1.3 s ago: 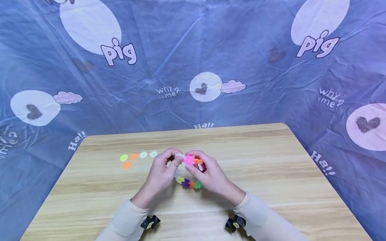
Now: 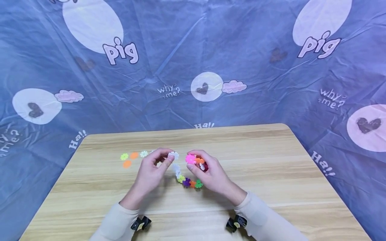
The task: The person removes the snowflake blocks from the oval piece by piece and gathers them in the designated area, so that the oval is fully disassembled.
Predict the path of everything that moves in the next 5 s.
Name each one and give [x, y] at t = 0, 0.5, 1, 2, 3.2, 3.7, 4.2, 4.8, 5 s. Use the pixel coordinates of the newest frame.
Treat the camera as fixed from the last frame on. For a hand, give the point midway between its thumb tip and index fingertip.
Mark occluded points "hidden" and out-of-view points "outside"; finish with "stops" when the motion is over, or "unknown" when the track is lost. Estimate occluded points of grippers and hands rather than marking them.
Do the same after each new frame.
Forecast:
white snowflake block: [174, 156] [168, 156] [161, 155] [143, 157] [138, 162] stops
left hand: [177, 157] [170, 156] [163, 155] [143, 157] [136, 163] [137, 163] [138, 162] [140, 159] [144, 158]

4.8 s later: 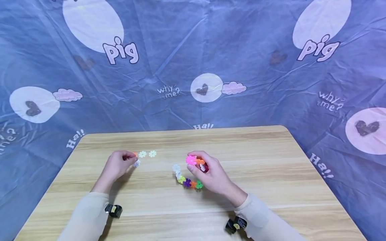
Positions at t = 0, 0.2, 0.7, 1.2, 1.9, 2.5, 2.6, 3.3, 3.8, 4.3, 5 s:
pink snowflake block: [191, 160] [191, 160] [191, 160] [192, 160] [191, 159] [190, 159] [190, 159] [188, 160] [184, 157] stops
orange snowflake block: [200, 161] [199, 161] [200, 162] [201, 161] [200, 161] [198, 160] [198, 160] [197, 160] [191, 158] stops
white snowflake block: [202, 167] [202, 167] [203, 168] [204, 167] [202, 167] [201, 166] [201, 166] [200, 166] [196, 162] stops
left hand: [138, 160] [142, 158] [148, 159] [157, 158] [171, 159] [180, 160] [181, 160] [188, 162] [183, 161] [182, 159] [187, 158]

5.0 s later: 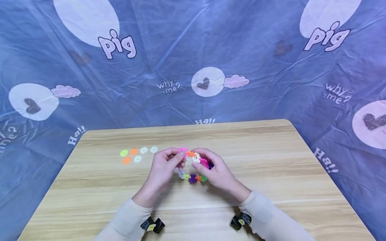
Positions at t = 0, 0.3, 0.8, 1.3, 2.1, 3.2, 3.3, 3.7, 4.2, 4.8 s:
pink snowflake block: [184, 152] [184, 152] [184, 153] [179, 153] [162, 152] [148, 153] [148, 153] stops
left hand: [189, 155] [189, 155] [189, 157] [186, 155] [164, 153] [146, 154] [146, 154] [147, 156] [148, 157] [148, 153]

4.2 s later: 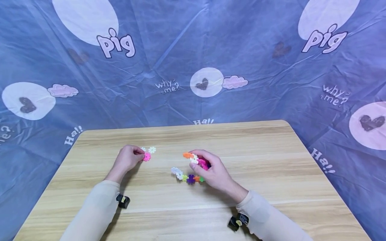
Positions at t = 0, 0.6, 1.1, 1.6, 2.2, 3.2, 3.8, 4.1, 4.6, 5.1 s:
orange snowflake block: [188, 156] [188, 154] [187, 155] [186, 155] [185, 155] [179, 155] [178, 156] [176, 156] [170, 152] [166, 148]
white snowflake block: [194, 159] [193, 158] [193, 159] [193, 158] [192, 159] [186, 158] stops
left hand: [146, 157] [146, 153] [155, 152] [171, 152] [185, 156] [185, 158] [184, 159] [183, 159] [175, 154] [166, 148]

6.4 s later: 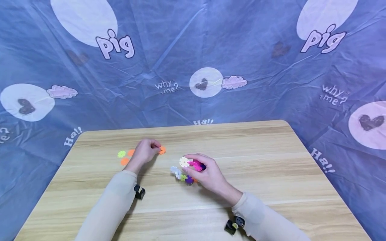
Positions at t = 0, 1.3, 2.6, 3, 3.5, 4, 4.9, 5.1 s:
left hand: [163, 149] [163, 150] [182, 165] [180, 167] [177, 164] [183, 165] stops

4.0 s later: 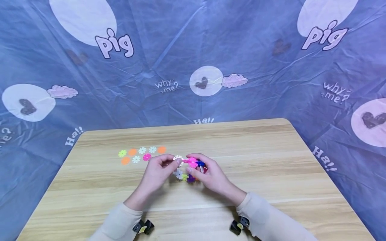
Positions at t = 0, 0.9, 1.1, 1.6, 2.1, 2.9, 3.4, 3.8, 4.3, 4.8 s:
white snowflake block: [179, 161] [177, 160] [177, 160] [173, 158] [163, 157] [157, 154] stops
left hand: [184, 163] [184, 163] [184, 162] [177, 160] [166, 157] [157, 155] stops

